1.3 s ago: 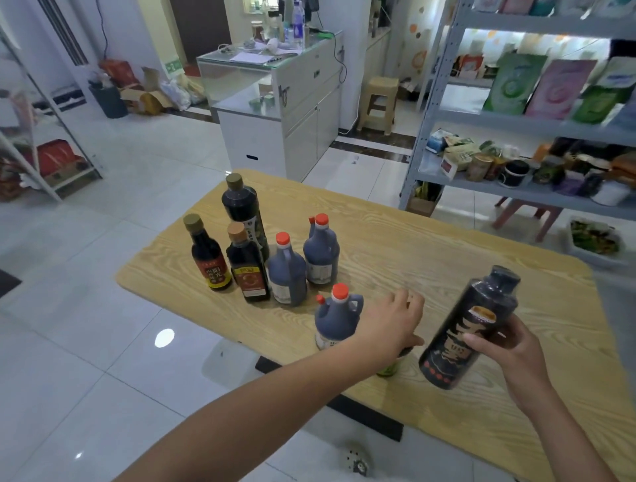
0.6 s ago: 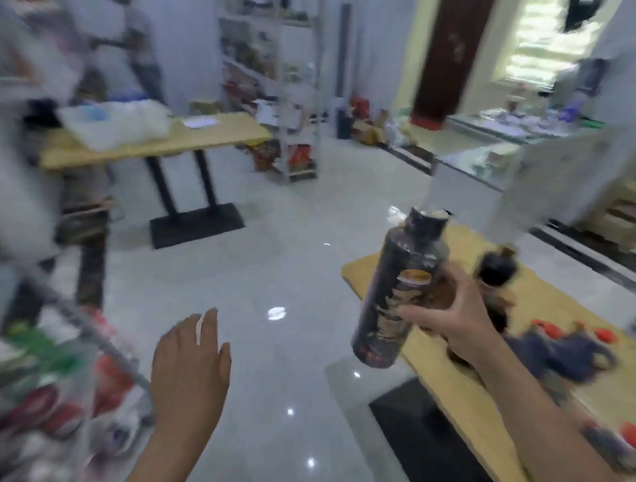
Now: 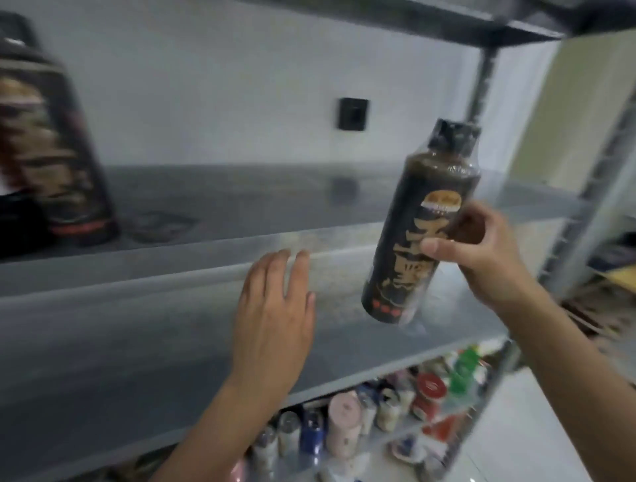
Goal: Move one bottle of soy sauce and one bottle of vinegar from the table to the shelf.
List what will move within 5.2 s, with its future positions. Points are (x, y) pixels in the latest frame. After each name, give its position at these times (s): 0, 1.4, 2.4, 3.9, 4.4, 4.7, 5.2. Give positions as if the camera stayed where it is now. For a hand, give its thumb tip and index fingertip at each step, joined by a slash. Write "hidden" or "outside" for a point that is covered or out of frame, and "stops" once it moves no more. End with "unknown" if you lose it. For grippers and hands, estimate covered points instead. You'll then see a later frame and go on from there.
black soy sauce bottle with gold lettering: (419, 225) (145, 144) hidden hidden hidden hidden hidden
red-capped vinegar jug: hidden hidden hidden hidden (591, 409) (572, 229) (511, 147)
green-label vinegar bottle: hidden hidden hidden hidden outside outside (564, 144)
left hand: (305, 291)/(295, 254) (169, 280)/(144, 236) outside unknown
right hand: (421, 250)/(422, 212) (132, 185)/(144, 144) outside unknown

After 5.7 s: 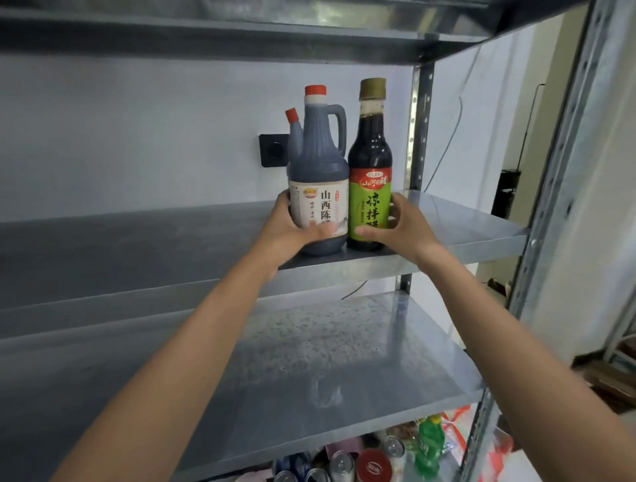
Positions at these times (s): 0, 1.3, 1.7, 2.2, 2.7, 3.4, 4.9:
left hand: (337, 228)/(307, 195) (329, 366)/(334, 316) outside unknown
right hand: (351, 228)/(372, 200) (390, 376)/(433, 339) outside unknown

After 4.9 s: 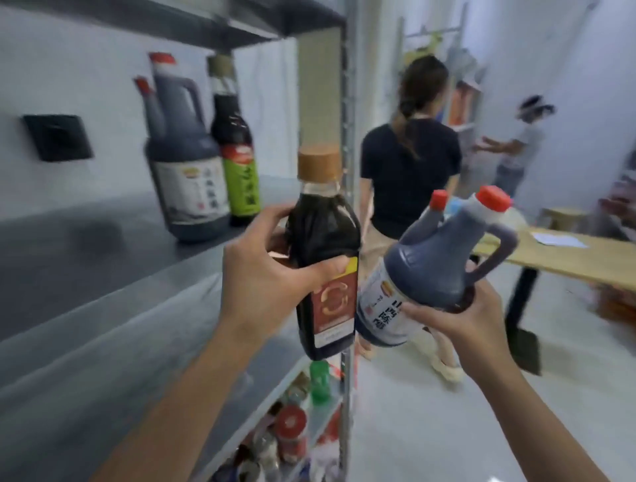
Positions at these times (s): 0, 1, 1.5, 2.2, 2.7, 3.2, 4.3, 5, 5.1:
orange-capped bottle with maroon label: (324, 258) outside outside outside hidden hidden hidden hidden hidden
red-capped vinegar jug: (427, 273) outside (38, 181) (77, 179) stops
left hand: (350, 264)/(316, 213) outside outside (1, 269)/outside outside/(282, 458) outside unknown
right hand: (394, 307)/(419, 270) outside (27, 206)/(48, 161) (90, 295)/(119, 236) outside unknown

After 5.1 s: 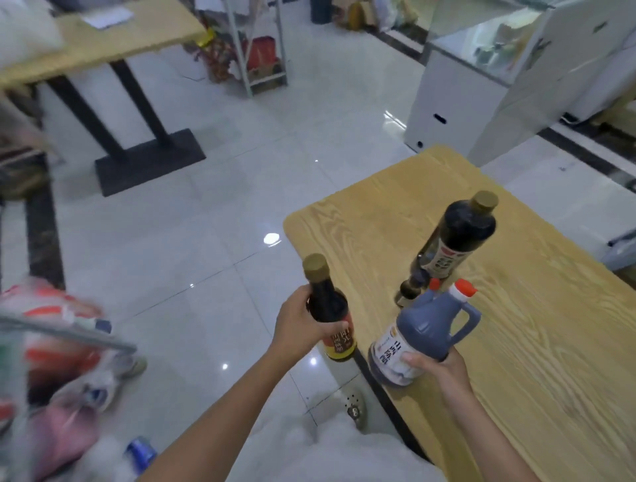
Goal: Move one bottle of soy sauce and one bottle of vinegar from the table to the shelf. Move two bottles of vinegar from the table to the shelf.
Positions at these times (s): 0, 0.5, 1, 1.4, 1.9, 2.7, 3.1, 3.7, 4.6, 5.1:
red-capped vinegar jug: (419, 335) (72, 455) hidden hidden hidden hidden hidden hidden hidden hidden
vinegar bottle with red and yellow label: (330, 310) outside hidden hidden hidden hidden hidden hidden hidden hidden
small black-capped bottle: (409, 289) (409, 289) (409, 289) (409, 289) (409, 289) (409, 289) (409, 289) (409, 289) (410, 291) (370, 275)
left hand: (347, 323)/(328, 289) outside unknown
right hand: (407, 368)/(407, 340) outside/(116, 402) unknown

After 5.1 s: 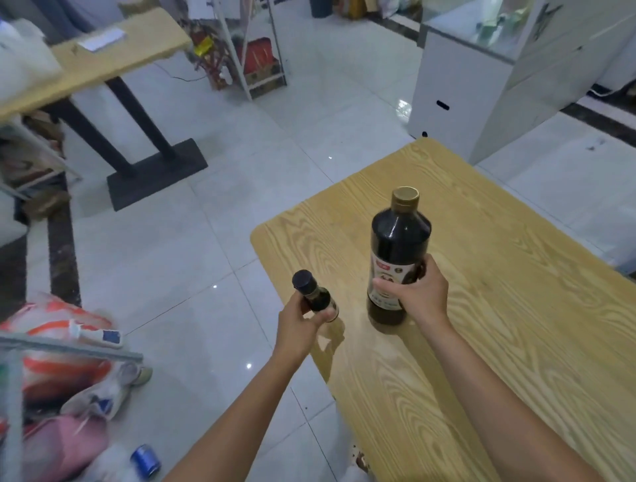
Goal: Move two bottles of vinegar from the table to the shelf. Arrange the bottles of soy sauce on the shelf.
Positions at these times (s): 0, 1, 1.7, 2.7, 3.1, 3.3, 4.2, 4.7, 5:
large gold-capped vinegar bottle: (396, 258) outside hidden hidden hidden hidden hidden hidden hidden

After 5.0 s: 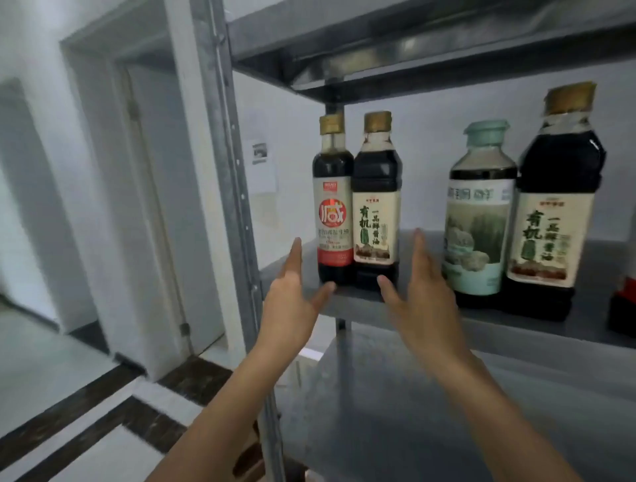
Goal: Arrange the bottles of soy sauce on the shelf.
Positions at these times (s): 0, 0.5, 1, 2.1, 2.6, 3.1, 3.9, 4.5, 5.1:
square soy sauce bottle with cream label: (552, 207) (552, 207) (552, 207) (529, 221) (423, 212) (437, 210) (426, 206) stops
mint-capped soy sauce bottle: (478, 217) (478, 217) (478, 217) (478, 217) (478, 217) (490, 218) (490, 220) (498, 218) (496, 221)
left hand: (334, 280)/(297, 234) (340, 268)/(330, 231) (362, 267)/(328, 221) (352, 258)/(313, 217) (428, 312)/(392, 247) (445, 305)/(397, 246) (418, 278)/(321, 220) (380, 262)/(329, 203) (377, 262)/(327, 203)
right hand: (378, 275)/(421, 226) (374, 271)/(388, 242) (451, 278)/(500, 255) (476, 297)/(526, 265) (393, 271)/(421, 240) (453, 261)/(488, 224) (447, 288)/(485, 233) (442, 284)/(489, 230) (594, 264)/outside

